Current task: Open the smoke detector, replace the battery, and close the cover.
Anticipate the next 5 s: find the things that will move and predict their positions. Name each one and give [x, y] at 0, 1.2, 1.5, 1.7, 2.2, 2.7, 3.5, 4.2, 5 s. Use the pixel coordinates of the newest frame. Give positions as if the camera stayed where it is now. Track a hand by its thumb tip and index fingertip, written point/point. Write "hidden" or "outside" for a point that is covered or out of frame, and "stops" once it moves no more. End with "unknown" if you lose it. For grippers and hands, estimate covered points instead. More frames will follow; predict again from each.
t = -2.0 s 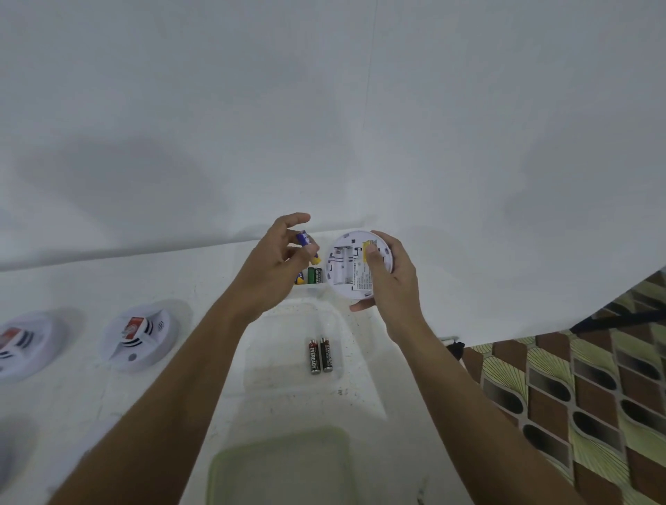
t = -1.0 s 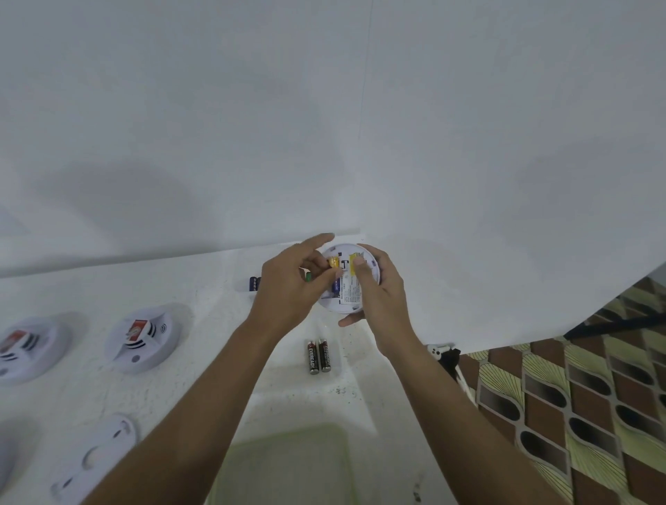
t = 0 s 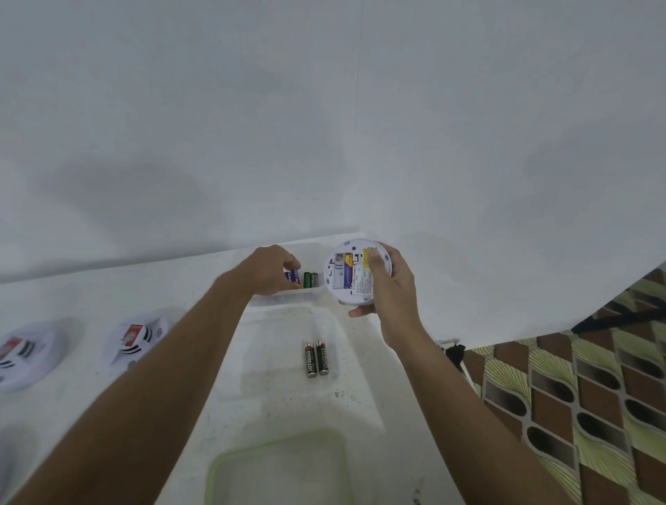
round white smoke detector: [358, 272] [352, 273] [336, 290] [314, 294] [221, 334] [172, 407] [144, 442] [130, 451] [122, 474]
white oblong cover plate: [91, 463] [91, 463] [91, 463] [91, 463] [100, 454] [108, 445] [59, 407] [91, 451] [115, 469]
blue and yellow battery: [348, 271] [341, 273] [325, 291] [302, 297] [208, 338] [156, 410] [129, 444] hidden hidden
blue and yellow battery: [293, 277] [331, 286] [313, 294] [291, 301] [199, 338] [152, 404] [125, 436] hidden hidden
left hand: [298, 287]/[297, 267] [331, 294]/[328, 280] [320, 311]/[318, 290] [301, 321]/[297, 301] [194, 350]/[199, 338] [106, 450]/[114, 431] outside [58, 495]/[82, 436] outside/[92, 448]
right hand: [372, 251]/[365, 243] [363, 249]/[354, 236] [346, 264]/[332, 256] [322, 267]/[307, 258] [217, 392]/[225, 292] [162, 476]/[182, 368] outside/[154, 400] outside/[118, 410] outside/[112, 429]

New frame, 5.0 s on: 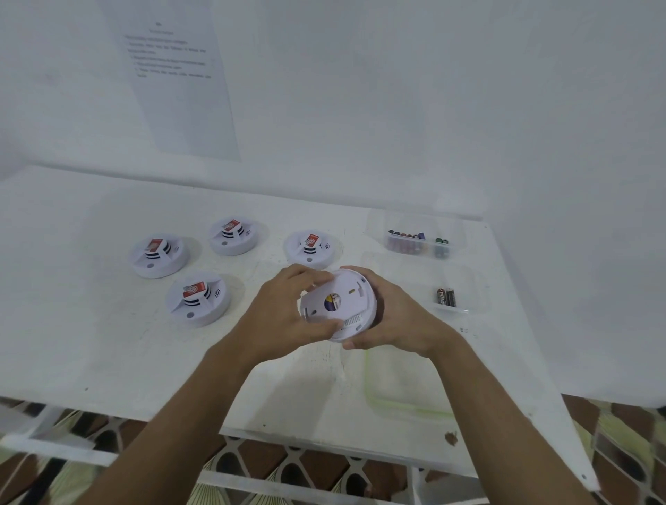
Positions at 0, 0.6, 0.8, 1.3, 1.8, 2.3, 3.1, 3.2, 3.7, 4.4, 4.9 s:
round white smoke detector: [341, 304] [340, 304] [341, 305] [330, 295] [318, 287] [316, 290] [317, 294] [318, 294] [316, 295] [297, 303] [292, 305]
left hand: [341, 325]/[335, 277] [343, 321]/[335, 277] [336, 322]/[341, 279] [314, 303]/[315, 277] [309, 285]/[302, 256] [318, 310]/[296, 264] [318, 315]/[299, 267] [316, 316]/[299, 267] [306, 302]/[288, 260] [273, 305]/[271, 282] [267, 307]/[264, 285]
right hand: [346, 347]/[337, 275] [344, 346]/[333, 275] [343, 348]/[332, 277] [353, 281]/[332, 285] [351, 277]/[340, 259] [334, 292]/[340, 256] [335, 300]/[342, 264] [336, 300]/[342, 264] [334, 299]/[340, 266] [312, 308]/[313, 274] [307, 310]/[308, 276]

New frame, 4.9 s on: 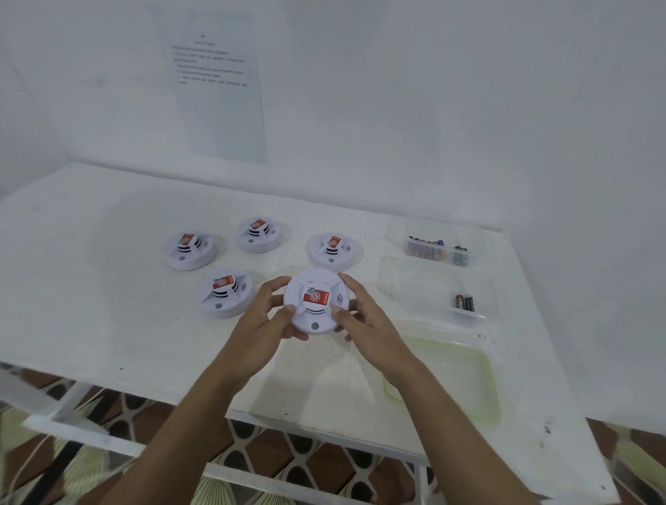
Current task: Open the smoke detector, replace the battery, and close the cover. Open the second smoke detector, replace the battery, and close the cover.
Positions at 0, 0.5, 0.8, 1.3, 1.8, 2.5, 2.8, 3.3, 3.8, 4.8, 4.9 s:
round white smoke detector: [316, 301] [313, 304] [311, 304] [312, 302] [312, 306] [316, 318] [316, 328] stops
round white smoke detector: [332, 250] [332, 250] [332, 250] [332, 250] [332, 250] [332, 250] [332, 250] [332, 249] [335, 255] [338, 264] [334, 271]
left hand: [294, 301]/[292, 280] [290, 306]/[288, 284] [288, 306]/[286, 283] [294, 305]/[288, 280] [292, 299]/[289, 283] [293, 311]/[294, 301] [293, 279]/[296, 266] [303, 266]/[294, 255] [302, 266]/[295, 255] [311, 263]/[314, 257] [308, 264]/[309, 253]
right hand: [332, 305]/[334, 273] [323, 311]/[328, 276] [320, 317]/[327, 277] [322, 316]/[330, 274] [320, 316]/[324, 286] [325, 322]/[334, 315] [328, 295]/[338, 269] [330, 254]/[335, 229] [328, 275]/[336, 240] [329, 287]/[347, 246] [326, 308]/[343, 248]

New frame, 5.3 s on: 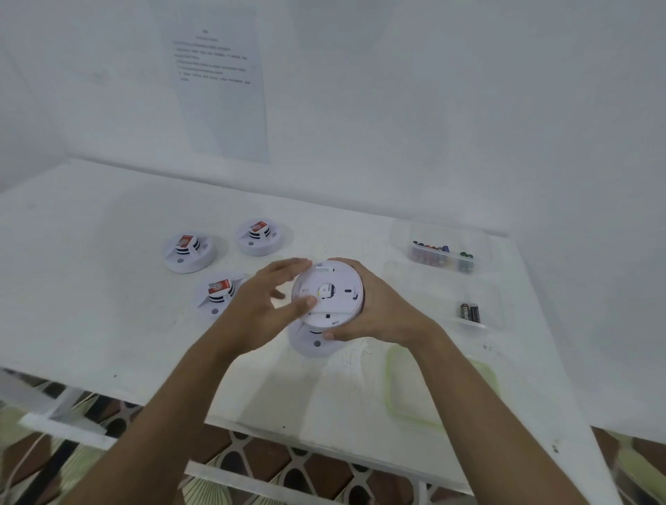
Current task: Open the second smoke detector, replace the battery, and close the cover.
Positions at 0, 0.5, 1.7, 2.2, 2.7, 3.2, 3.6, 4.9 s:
round white smoke detector: [328, 295] [316, 320] [316, 306] [283, 312] [291, 290] [316, 301] [357, 302] [503, 269]
white oblong cover plate: [327, 291] [313, 315] [244, 351] [254, 349] stops
white oblong cover plate: [327, 291] [313, 315] [244, 351] [254, 349] stops
blue and yellow battery: hidden hidden [335, 305] [290, 326] [281, 306] [295, 300] [336, 302] [479, 260]
blue and yellow battery: hidden hidden [324, 305] [284, 320] [285, 298] [304, 300] [344, 302] [488, 268]
left hand: [316, 297]/[314, 263] [309, 342]/[311, 293] [250, 348]/[249, 319] [264, 297]/[266, 280] [268, 295]/[261, 277] [289, 278]/[293, 265] [329, 286]/[344, 281] [483, 250]/[475, 244]
right hand: [328, 338]/[326, 269] [323, 362]/[309, 296] [312, 348]/[315, 281] [291, 309]/[298, 283] [309, 298]/[315, 291] [325, 284]/[324, 269] [367, 282]/[363, 272] [516, 252]/[507, 246]

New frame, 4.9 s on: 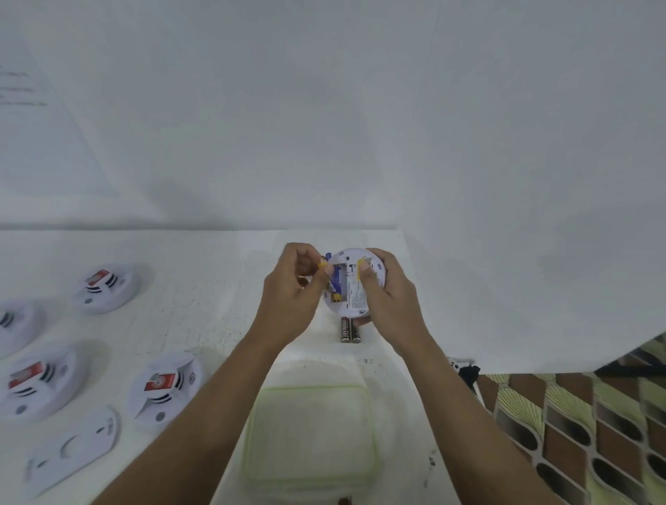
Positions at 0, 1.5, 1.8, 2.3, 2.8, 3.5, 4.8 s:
round white smoke detector: [354, 282] [382, 291] [378, 284] [368, 283] [394, 276] [388, 272] [395, 262]
blue and yellow battery: [330, 277] [338, 330] stops
blue and yellow battery: [341, 283] [367, 294] [358, 289] [347, 299] [330, 319] [331, 327] [331, 327]
blue and yellow battery: hidden [330, 258] [330, 258] [330, 258] [330, 258] [330, 258] [360, 234]
left hand: [329, 265]/[321, 260] [361, 309]/[363, 304] [360, 306]/[357, 297] [354, 301]/[354, 285] [329, 302]/[335, 309] [338, 303]/[333, 305] [351, 238]/[366, 222]
right hand: [365, 261]/[360, 254] [390, 270]/[380, 261] [383, 263]/[372, 255] [376, 261]/[365, 250] [409, 258]/[402, 247] [402, 255]/[396, 245] [407, 248]/[404, 238]

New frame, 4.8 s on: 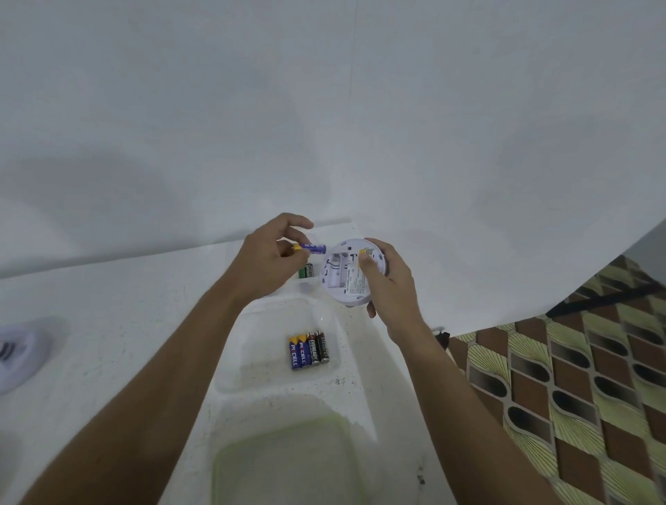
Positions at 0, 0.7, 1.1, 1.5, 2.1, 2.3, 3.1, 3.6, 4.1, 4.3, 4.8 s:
round white smoke detector: [354, 272] [342, 280] [347, 276] [348, 277] [345, 280] [342, 282] [345, 286] [345, 288] [345, 293] [344, 294] [311, 303]
blue and yellow battery: [310, 248] [327, 280] [333, 275] [338, 276] [335, 278] [334, 279] [332, 285] [336, 287] [334, 293] [334, 294] [299, 306]
black battery: hidden hidden hidden [273, 274] [280, 251] [298, 250] [320, 287] [290, 271] [321, 299] [319, 299] [288, 311]
left hand: [301, 252]/[314, 232] [328, 268]/[325, 262] [316, 268]/[331, 263] [279, 264]/[273, 260] [282, 257]/[291, 250] [296, 242]/[301, 235] [320, 301]/[323, 288] [276, 252]/[295, 266] [335, 300]/[324, 299] [319, 303]/[324, 293] [297, 327]/[288, 292]
right hand: [364, 253]/[360, 243] [353, 259]/[346, 247] [356, 257]/[349, 249] [361, 259]/[355, 249] [358, 263]/[353, 252] [356, 264]/[351, 254] [355, 269]/[349, 257] [358, 269]/[351, 257] [355, 272]/[346, 262] [354, 273]/[345, 263] [322, 278]/[308, 268]

